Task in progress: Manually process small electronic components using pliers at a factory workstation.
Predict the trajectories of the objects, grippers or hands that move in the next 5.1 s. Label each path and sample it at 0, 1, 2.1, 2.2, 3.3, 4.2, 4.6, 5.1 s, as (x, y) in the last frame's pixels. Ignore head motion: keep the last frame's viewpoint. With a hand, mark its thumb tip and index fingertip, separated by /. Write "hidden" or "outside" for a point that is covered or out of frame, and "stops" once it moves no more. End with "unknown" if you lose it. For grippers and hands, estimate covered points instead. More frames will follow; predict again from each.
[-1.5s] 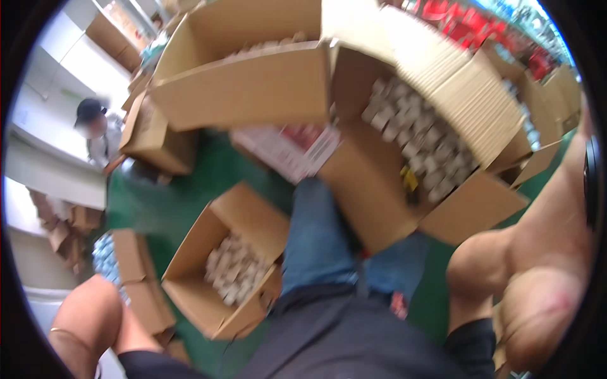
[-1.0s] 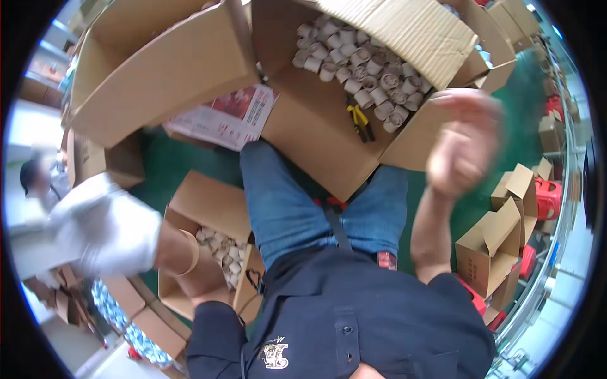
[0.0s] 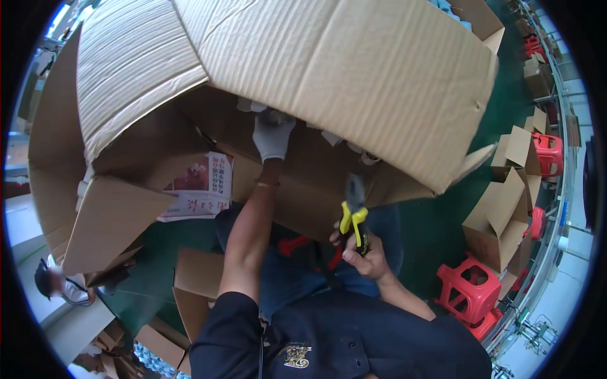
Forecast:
yellow and black pliers: (355, 216) (276, 283) (253, 277) (252, 277) (256, 276) (262, 278) (261, 279) (256, 280)
white plastic lamp socket: (273, 117) (229, 261) (233, 262) (231, 262) (235, 260) (239, 259) (236, 262) (233, 266)
left hand: (279, 121)/(265, 115) (207, 256)/(217, 250) (213, 253)/(218, 250) (211, 254)/(217, 251) (209, 252)/(225, 249) (218, 246)/(235, 247) (217, 250)/(232, 247) (214, 252)/(227, 253)
right hand: (342, 246)/(335, 243) (306, 301)/(289, 289) (279, 313)/(269, 293) (278, 314)/(268, 292) (284, 310)/(276, 269) (294, 306)/(278, 268) (293, 307)/(278, 270) (289, 313)/(276, 273)

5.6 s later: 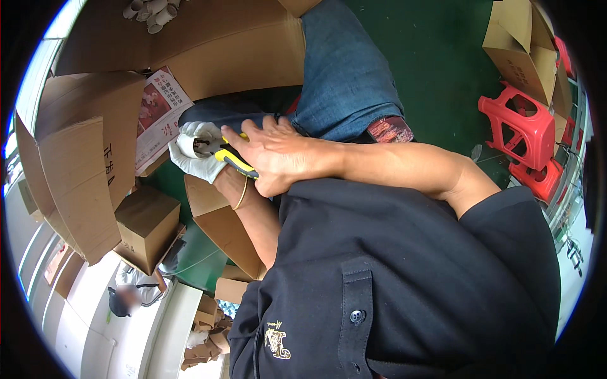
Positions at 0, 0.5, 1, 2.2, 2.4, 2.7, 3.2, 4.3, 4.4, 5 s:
yellow and black pliers: (223, 151) (227, 147) (226, 148) (223, 151) (226, 152) (225, 151) (225, 154) (236, 142) (234, 142) (259, 101)
left hand: (167, 144)/(182, 135) (170, 143)/(185, 132) (167, 143)/(182, 136) (168, 147)/(182, 135) (166, 146)/(183, 134) (168, 144)/(184, 130) (167, 143)/(182, 138) (174, 139)/(187, 133) (173, 139)/(186, 133) (227, 238)/(231, 241)
right hand: (267, 175)/(233, 128) (270, 168)/(232, 125) (272, 168)/(230, 124) (267, 176)/(235, 133) (273, 174)/(234, 129) (272, 176)/(236, 130) (275, 170)/(228, 126) (273, 162)/(261, 142) (272, 164)/(264, 146) (294, 137)/(265, 126)

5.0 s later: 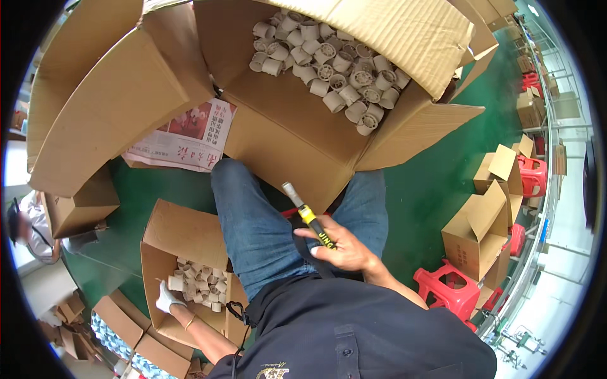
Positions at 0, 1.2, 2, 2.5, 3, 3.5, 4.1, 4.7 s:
yellow and black pliers: (306, 213) (322, 215) (321, 225) (299, 233) (275, 227) (260, 228) (259, 226) (268, 218)
white plastic lamp socket: hidden hidden (224, 150) (239, 188) (240, 201) (229, 198) (232, 202) (239, 193)
left hand: (158, 277)/(158, 282) (329, 85)/(329, 71) (205, 136)/(228, 133) (221, 165)/(240, 165) (214, 179)/(235, 182) (200, 176)/(211, 194) (203, 180)/(213, 197) (212, 180)/(242, 181)
right hand: (315, 254)/(298, 233) (316, 253)/(308, 229) (327, 261)/(313, 237) (324, 262)/(303, 242) (304, 262)/(290, 247) (281, 267)/(272, 252) (274, 267)/(271, 254) (281, 254)/(281, 239)

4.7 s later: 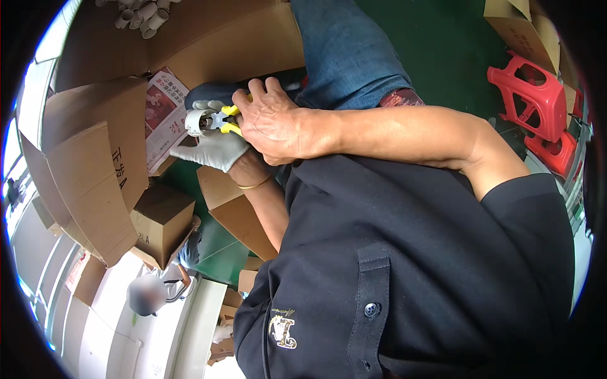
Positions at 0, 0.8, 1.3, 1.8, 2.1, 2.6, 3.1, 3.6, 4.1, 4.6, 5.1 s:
yellow and black pliers: (228, 119) (233, 128) (231, 122) (228, 109) (272, 60) (319, 40) (294, 48) (267, 89) (245, 113) (245, 123) (246, 124)
white plastic lamp socket: hidden hidden hidden hidden hidden hidden (168, 31) (197, 118) (220, 130) (226, 132) (228, 135)
left hand: (172, 138)/(192, 113) (182, 124)/(193, 124) (180, 122)/(193, 124) (230, 223)/(236, 219) (191, 151)/(185, 152) outside (178, 22)/(159, 26) (214, 114)/(186, 105) (236, 123)/(207, 114) (237, 125)/(214, 115) (240, 128)/(217, 119)
right hand: (269, 138)/(261, 124) (272, 146)/(266, 134) (272, 139)/(264, 128) (278, 130)/(237, 116) (312, 97)/(273, 71) (340, 90)/(316, 53) (326, 91)/(294, 57) (321, 102)/(271, 91) (292, 111)/(259, 107) (290, 128)/(285, 115) (285, 126)/(282, 111)

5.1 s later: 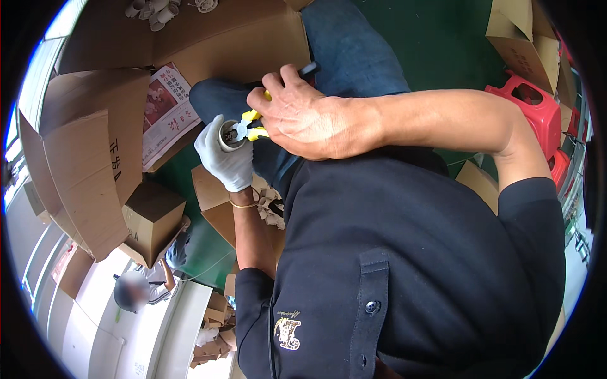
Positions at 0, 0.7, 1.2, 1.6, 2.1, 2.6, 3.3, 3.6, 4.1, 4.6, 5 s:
yellow and black pliers: (252, 125) (275, 126) (272, 128) (279, 144) (281, 151) (275, 134) (298, 69) (314, 68) (281, 78) (250, 135) (254, 137)
white plastic lamp socket: (231, 135) (254, 143) (248, 146) (257, 163) (255, 173) (248, 157) hidden hidden hidden hidden hidden
white plastic lamp socket: (206, 4) (206, 4) (206, 4) (206, 4) (206, 4) (206, 4) (206, 4) (200, 30) (192, 90) (221, 159) (233, 156)
left hand: (243, 129)/(222, 118) (269, 141)/(255, 127) (268, 146)/(250, 130) (270, 180)/(266, 157) (273, 192)/(266, 166) (267, 161)/(252, 141) (190, 101)/(181, 101) outside/(213, 7) (213, 93)/(195, 76) (247, 159)/(226, 141) (257, 159)/(238, 140)
right hand: (291, 130)/(290, 115) (316, 130)/(324, 115) (312, 131)/(316, 111) (316, 139)/(320, 118) (322, 142)/(320, 124) (325, 134)/(323, 120) (341, 108)/(293, 78) (350, 114)/(305, 73) (334, 102)/(283, 82) (301, 118)/(261, 121) (288, 131)/(288, 117)

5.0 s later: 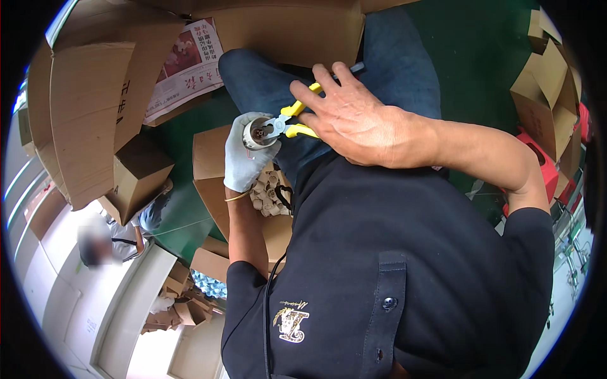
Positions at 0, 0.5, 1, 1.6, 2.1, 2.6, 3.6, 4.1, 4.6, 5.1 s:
yellow and black pliers: (289, 121) (292, 124) (305, 132) (318, 135) (323, 141) (318, 127) (393, 58) (349, 68) (283, 107) (277, 104)
white plastic lamp socket: (259, 134) (267, 135) (278, 145) (288, 150) (291, 156) (231, 169) hidden hidden hidden hidden
white plastic lamp socket: hidden hidden hidden hidden hidden hidden hidden (250, 35) (235, 97) (239, 104)
left hand: (278, 143)/(265, 118) (284, 143)/(270, 119) (293, 154)/(285, 132) (297, 169)/(291, 141) (299, 164)/(292, 138) (253, 176)/(240, 165) outside (230, 24)/(240, 15) (210, 103)/(225, 86) (211, 100)/(226, 91)
right hand: (327, 126)/(329, 112) (324, 130)/(331, 115) (348, 137)/(352, 121) (359, 144)/(366, 129) (364, 147)/(364, 133) (377, 138)/(334, 128) (404, 118)/(376, 63) (381, 123)/(341, 78) (330, 129)/(300, 113) (324, 124)/(302, 109)

